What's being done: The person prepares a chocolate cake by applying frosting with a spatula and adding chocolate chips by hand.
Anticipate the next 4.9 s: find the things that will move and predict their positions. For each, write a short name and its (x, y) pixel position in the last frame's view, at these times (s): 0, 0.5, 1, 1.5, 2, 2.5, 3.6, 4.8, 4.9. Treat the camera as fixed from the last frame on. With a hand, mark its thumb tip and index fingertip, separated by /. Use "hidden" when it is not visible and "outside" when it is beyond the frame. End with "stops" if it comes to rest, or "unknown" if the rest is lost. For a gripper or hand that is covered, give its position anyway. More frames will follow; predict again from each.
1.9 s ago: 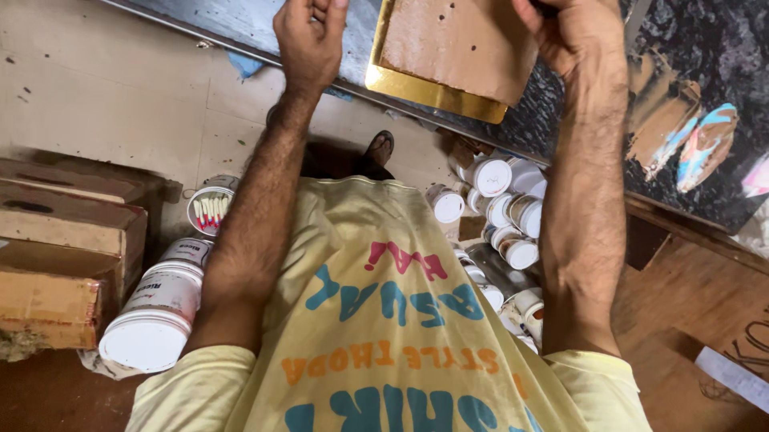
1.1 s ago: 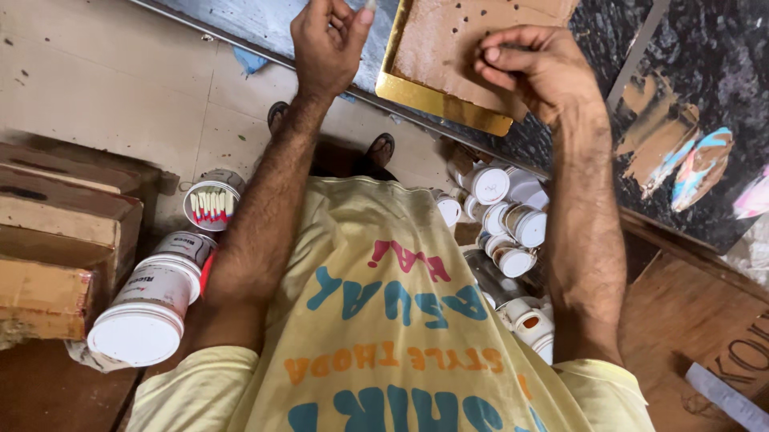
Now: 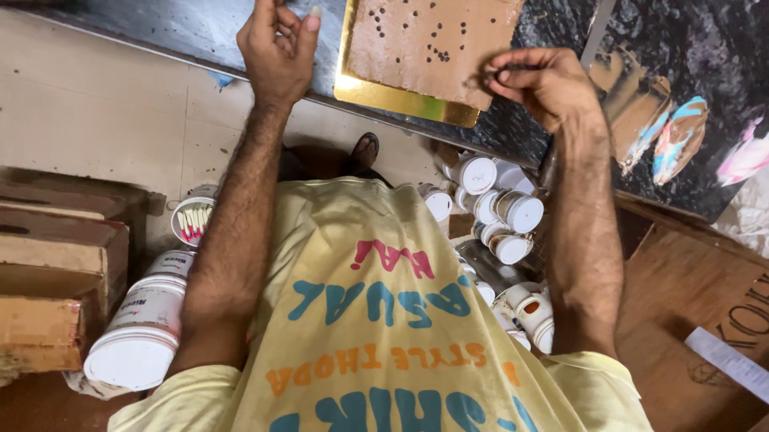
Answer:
handful of chocolate chips: (494, 76) (508, 57) (495, 70) (483, 83) (424, 59) (420, 33) (410, 30) (463, 66) (456, 75)
left hand: (315, 13)/outside (315, 14)/outside (311, 15)/(292, 20) (308, 15)/(293, 36) (310, 14)/(297, 38) (308, 13)/(295, 33) (312, 18)/(293, 0) stops
right hand: (507, 68)/(501, 56) (520, 51)/(516, 38) outside (490, 78)/(486, 69) (419, 67)/(412, 53) (414, 37)/(406, 25) outside (466, 57)/(459, 54) (466, 71)/(456, 68)

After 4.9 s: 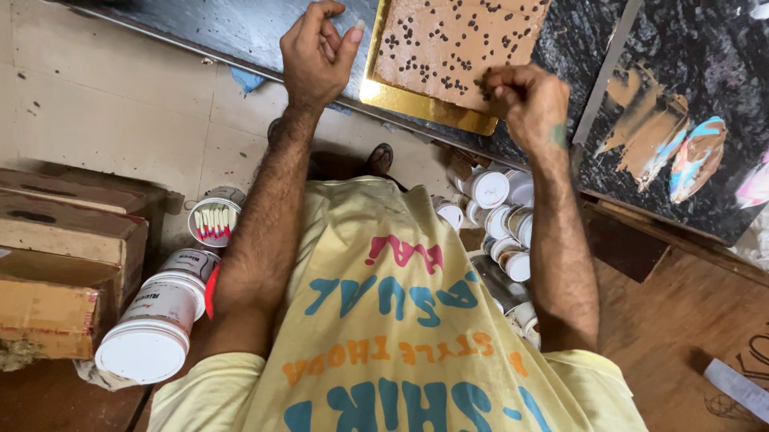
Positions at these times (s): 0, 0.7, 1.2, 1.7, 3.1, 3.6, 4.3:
handful of chocolate chips: (493, 88) (434, 41) (434, 41) (434, 41) (434, 41) outside (458, 10)
left hand: (359, 29)/(343, 14) (346, 22)/(334, 4) (277, 33)/(271, 5) (207, 97)/(207, 75) (202, 95)/(225, 87) (172, 79)/(195, 70) (158, 88)/(186, 76)
right hand: (503, 84)/(493, 80) outside (472, 215)/(474, 201) (532, 148)/(547, 137) (586, 191)/(587, 185) outside (469, 9)/outside

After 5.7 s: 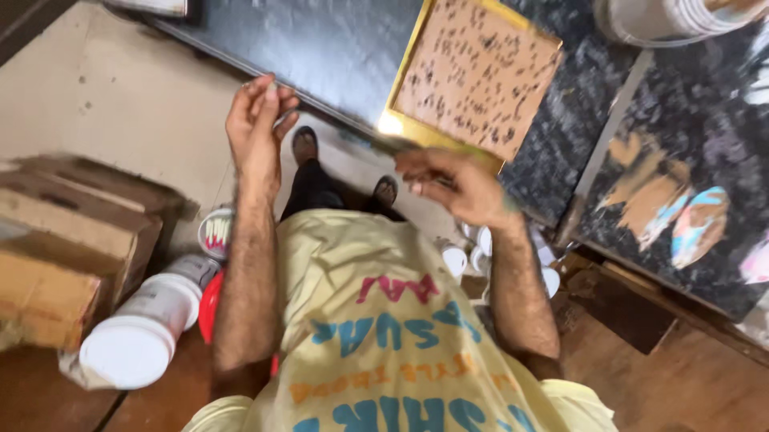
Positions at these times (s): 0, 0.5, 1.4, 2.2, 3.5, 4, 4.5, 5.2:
frosted square cake on gold board: (473, 79) (473, 79) (473, 79) (473, 79) (473, 79) (444, 166) (481, 158) (469, 161)
brown square sponge layer: hidden outside (569, 4) (494, 84) hidden hidden (431, 100) (480, 110)
left hand: (266, 97)/(266, 87) outside unknown
right hand: (411, 188)/(399, 161) outside outside (532, 110)/(579, 106) (529, 197)/(532, 188) (373, 163)/(378, 147) (470, 215)/(521, 199) (492, 202)/(504, 165)

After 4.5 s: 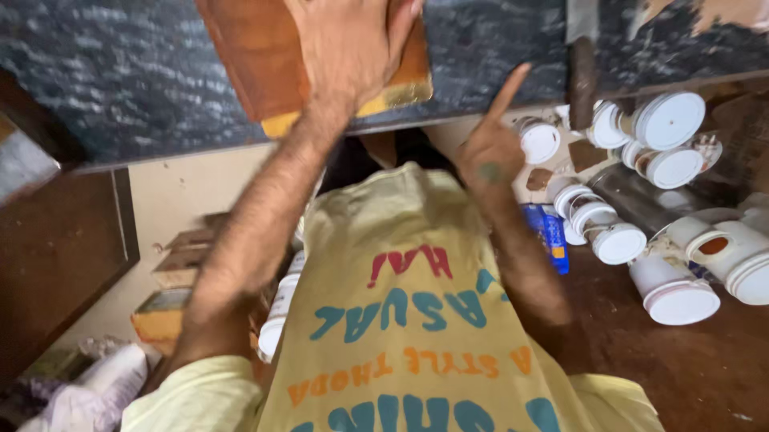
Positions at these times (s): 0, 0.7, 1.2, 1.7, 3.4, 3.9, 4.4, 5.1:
frosted square cake on gold board: (390, 96) (386, 101) (351, 16) outside hidden hidden (300, 33) outside
brown square sponge layer: (300, 48) (369, 13) (356, 9) (239, 4) hidden hidden (284, 33) outside
long wooden-handled knife: (582, 30) (582, 30) (582, 30) (582, 30) (582, 30) (582, 30) (582, 30) outside
left hand: (408, 14)/(378, 2) outside outside outside unknown
right hand: (467, 135)/(528, 77) (472, 117)/(463, 56) (474, 71)/outside outside outside outside outside (643, 138)/(691, 99)

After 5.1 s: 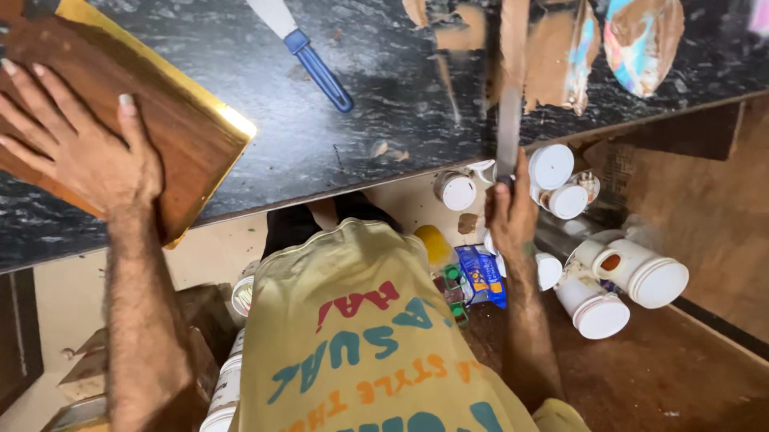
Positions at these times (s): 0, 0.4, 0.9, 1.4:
frosted square cake on gold board: (150, 126) (130, 123) (167, 115) (173, 132)
brown square sponge layer: (132, 122) (118, 129) (157, 117) (170, 129)
long wooden-handled knife: (512, 84) (444, 94) (462, 84) (511, 81)
left hand: (128, 92)/(39, 63) (41, 202)/(5, 213) (180, 226)/(194, 222) (182, 215)/(126, 214)
right hand: (501, 186)/(524, 153) (459, 183)/(476, 156) (480, 157)/(492, 122) (503, 150)/(508, 117)

